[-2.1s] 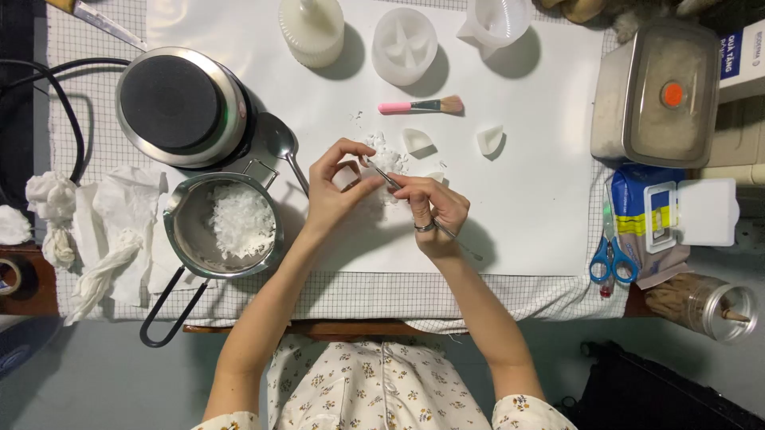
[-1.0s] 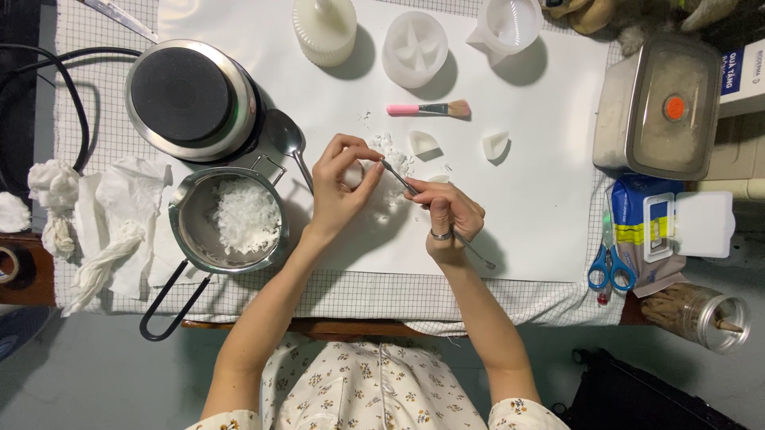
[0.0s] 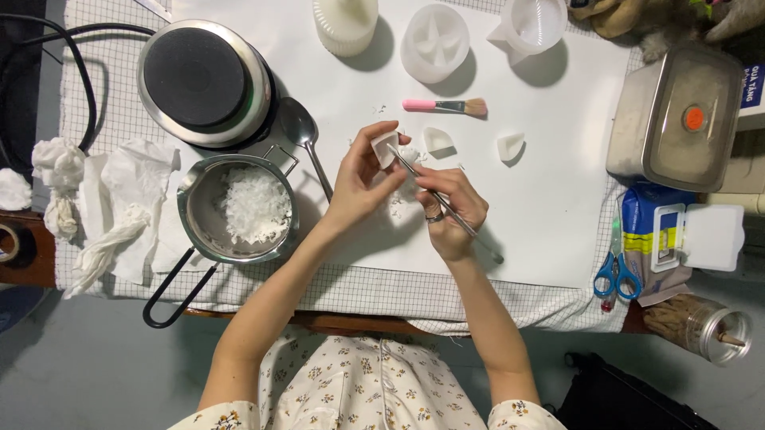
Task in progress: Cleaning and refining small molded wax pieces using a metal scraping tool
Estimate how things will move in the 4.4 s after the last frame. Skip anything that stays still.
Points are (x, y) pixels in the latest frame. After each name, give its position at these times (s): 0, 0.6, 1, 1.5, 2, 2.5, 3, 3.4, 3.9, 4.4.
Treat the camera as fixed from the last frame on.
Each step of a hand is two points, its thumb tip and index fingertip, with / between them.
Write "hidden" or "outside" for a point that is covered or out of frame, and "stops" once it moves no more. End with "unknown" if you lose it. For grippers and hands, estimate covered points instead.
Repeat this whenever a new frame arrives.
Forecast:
metal scraping tool: (445, 203) (433, 224) (437, 228) (448, 226) (466, 228) (426, 243) (422, 245) (419, 247) (435, 229) (438, 230)
small white molded wax piece: (385, 149) (380, 178) (381, 180) (381, 179) (378, 179) (378, 180) (379, 178) (377, 178) (377, 182) (378, 175)
left hand: (409, 176)/(396, 122) (404, 173)/(400, 166) (408, 170)/(397, 171) (396, 165)/(393, 167) (395, 160)/(391, 168) (390, 161)/(392, 167) (395, 159)/(390, 169) (393, 159)/(389, 167) (392, 161)/(391, 166) (391, 154)/(388, 161)
right hand: (418, 191)/(417, 183) (400, 213)/(401, 203) (406, 211)/(407, 204) (415, 201)/(418, 205) (419, 199)/(415, 207) (394, 219)/(393, 225) (391, 221)/(390, 217) (387, 225)/(385, 226) (411, 203)/(400, 196) (409, 203)/(387, 201)

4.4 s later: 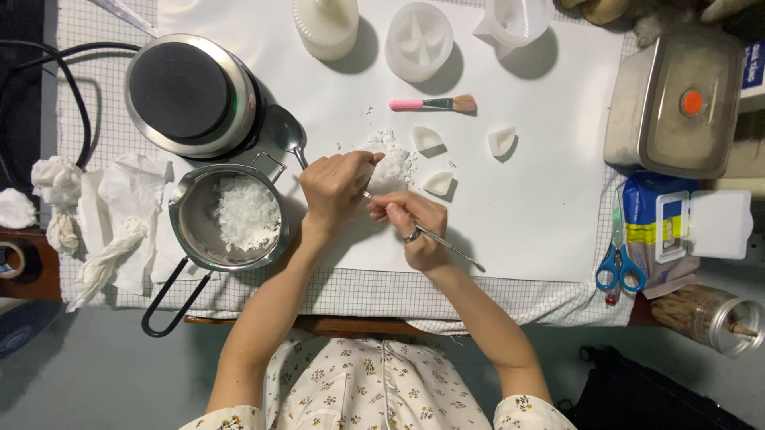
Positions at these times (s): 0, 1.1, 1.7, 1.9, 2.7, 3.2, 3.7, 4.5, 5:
metal scraping tool: (423, 231) (414, 229) (418, 239) (410, 237) (406, 248) (403, 247) (403, 246) (420, 237) (417, 236)
right hand: (391, 205)/(371, 204) (393, 199)/(379, 194) (387, 210)/(370, 208) (385, 209)/(373, 202) (376, 218)/(365, 218) (375, 218)/(366, 219) (377, 218)/(368, 218) (394, 205)/(381, 203) (393, 206)/(379, 202)

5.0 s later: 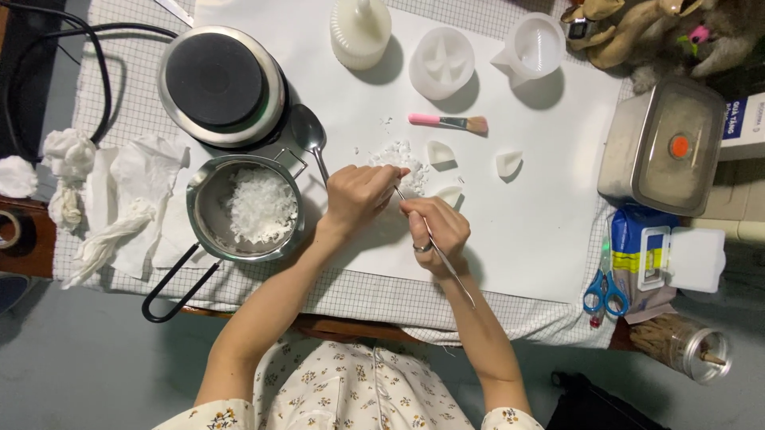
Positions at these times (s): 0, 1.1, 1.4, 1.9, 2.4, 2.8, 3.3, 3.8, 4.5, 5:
metal scraping tool: (434, 244) (435, 237) (433, 228) (469, 216) (469, 212) (474, 217) (455, 226) (472, 214) (465, 213) (480, 207)
small white molded wax piece: hidden hidden hidden (368, 181) (372, 184) (386, 190) (383, 175) (387, 185) (390, 191) (391, 192)
left hand: (395, 176)/(394, 181) (391, 168)/(391, 173) (390, 158)/(388, 165) (411, 174)/(409, 156) (411, 180)/(412, 168) (418, 183)/(416, 179) (410, 174)/(398, 158) (407, 182)/(396, 178) (408, 194)/(397, 185) (416, 197)/(402, 193)
right hand: (414, 213)/(399, 208) (411, 209)/(392, 211) (409, 204)/(389, 204) (452, 193)/(432, 194) (448, 190)/(428, 189) (454, 197)/(442, 189) (418, 207)/(411, 198) (430, 198)/(426, 194) (423, 199)/(422, 200) (436, 198)/(437, 200)

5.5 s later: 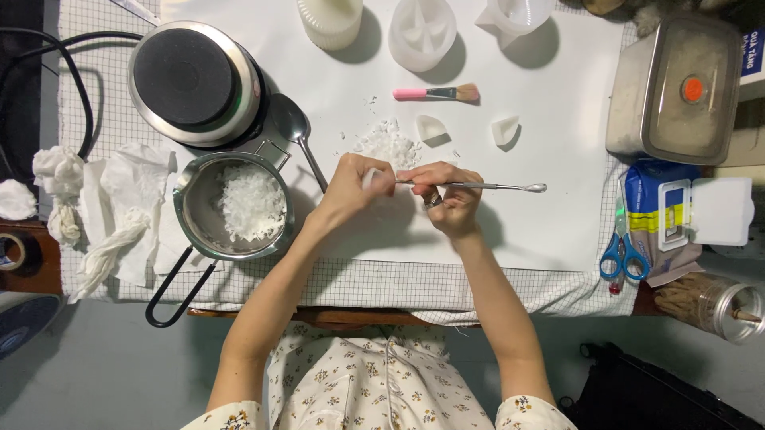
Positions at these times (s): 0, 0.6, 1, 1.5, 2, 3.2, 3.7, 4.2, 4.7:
metal scraping tool: (467, 185) (471, 187) (466, 194) (463, 195) (460, 194) (472, 197) (451, 205) (459, 189) (454, 194)
small white molded wax piece: (372, 180) (379, 185) (384, 193) (381, 183) (375, 182) (381, 191) (378, 179) stops
left hand: (401, 177)/(391, 195) (376, 148)/(400, 192) (381, 154)/(398, 212) (375, 144)/(390, 199) (368, 146)/(382, 198) (386, 155)/(395, 212) (364, 134)/(395, 167) (374, 144)/(392, 167) (378, 149)/(392, 176)

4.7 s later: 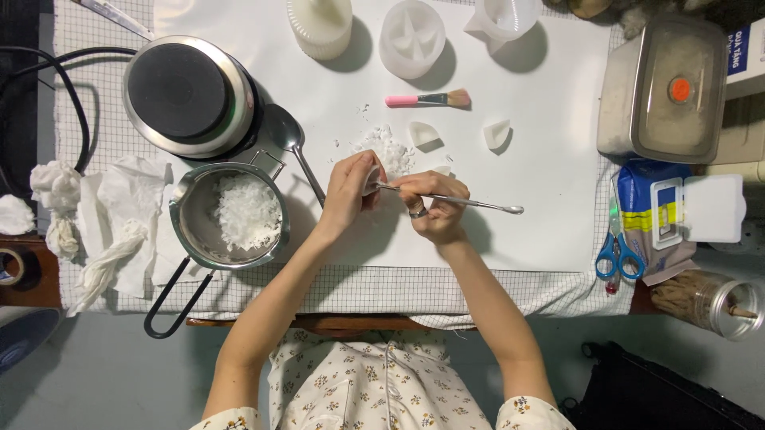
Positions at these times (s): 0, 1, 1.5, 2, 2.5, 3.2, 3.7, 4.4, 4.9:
metal scraping tool: (447, 198) (456, 186) (465, 193) (450, 193) (479, 175) (454, 215) (440, 223) (453, 222) (464, 213)
left hand: (371, 155)/(386, 181) (377, 159)/(386, 191) (373, 156)/(383, 187) (376, 159)/(388, 189) (362, 149)/(383, 152) (356, 146)/(377, 161) (352, 145)/(375, 159) (392, 165)/(391, 177) (387, 160)/(388, 167)
right hand: (400, 194)/(402, 194) (413, 185)/(411, 184) (419, 195)/(417, 192) (403, 183)/(403, 184) (444, 173)/(437, 173) (407, 202)/(403, 198) (403, 209)/(400, 202) (418, 209)/(412, 199) (427, 203)/(422, 195)

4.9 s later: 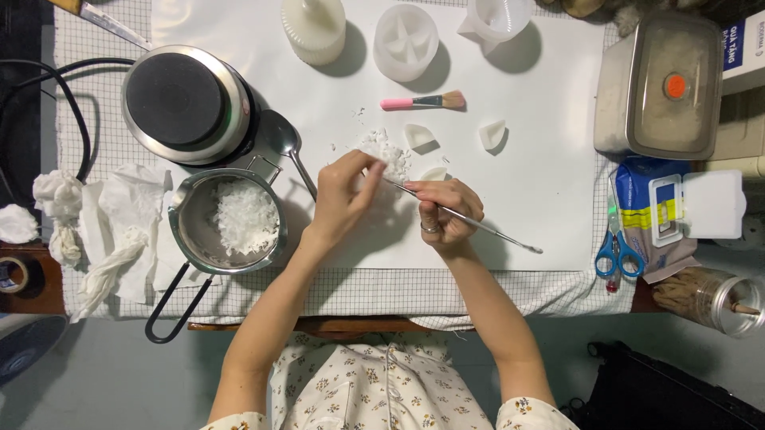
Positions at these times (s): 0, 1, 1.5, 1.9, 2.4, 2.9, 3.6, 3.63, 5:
metal scraping tool: (459, 215) (451, 219) (425, 224) (417, 234) (413, 238) (402, 251) (401, 249) (409, 252) (399, 260)
small white molded wax piece: (360, 182) (363, 168) (362, 177) (356, 187) (350, 187) (341, 191) (337, 191) stops
left hand: (382, 163)/(384, 170) (344, 142)/(375, 150) (345, 157)/(379, 170) (331, 165)/(379, 172) (304, 172)/(375, 182) (292, 176)/(364, 190) (287, 175)/(359, 188) (286, 175)/(358, 187) (288, 174)/(353, 187)
right hand: (422, 206)/(417, 198) (418, 218)/(407, 193) (395, 215)/(384, 204) (389, 225)/(379, 216) (384, 226)/(377, 217) (375, 242)/(366, 237) (376, 242)/(367, 236) (378, 239)/(370, 232) (365, 245)/(358, 238)

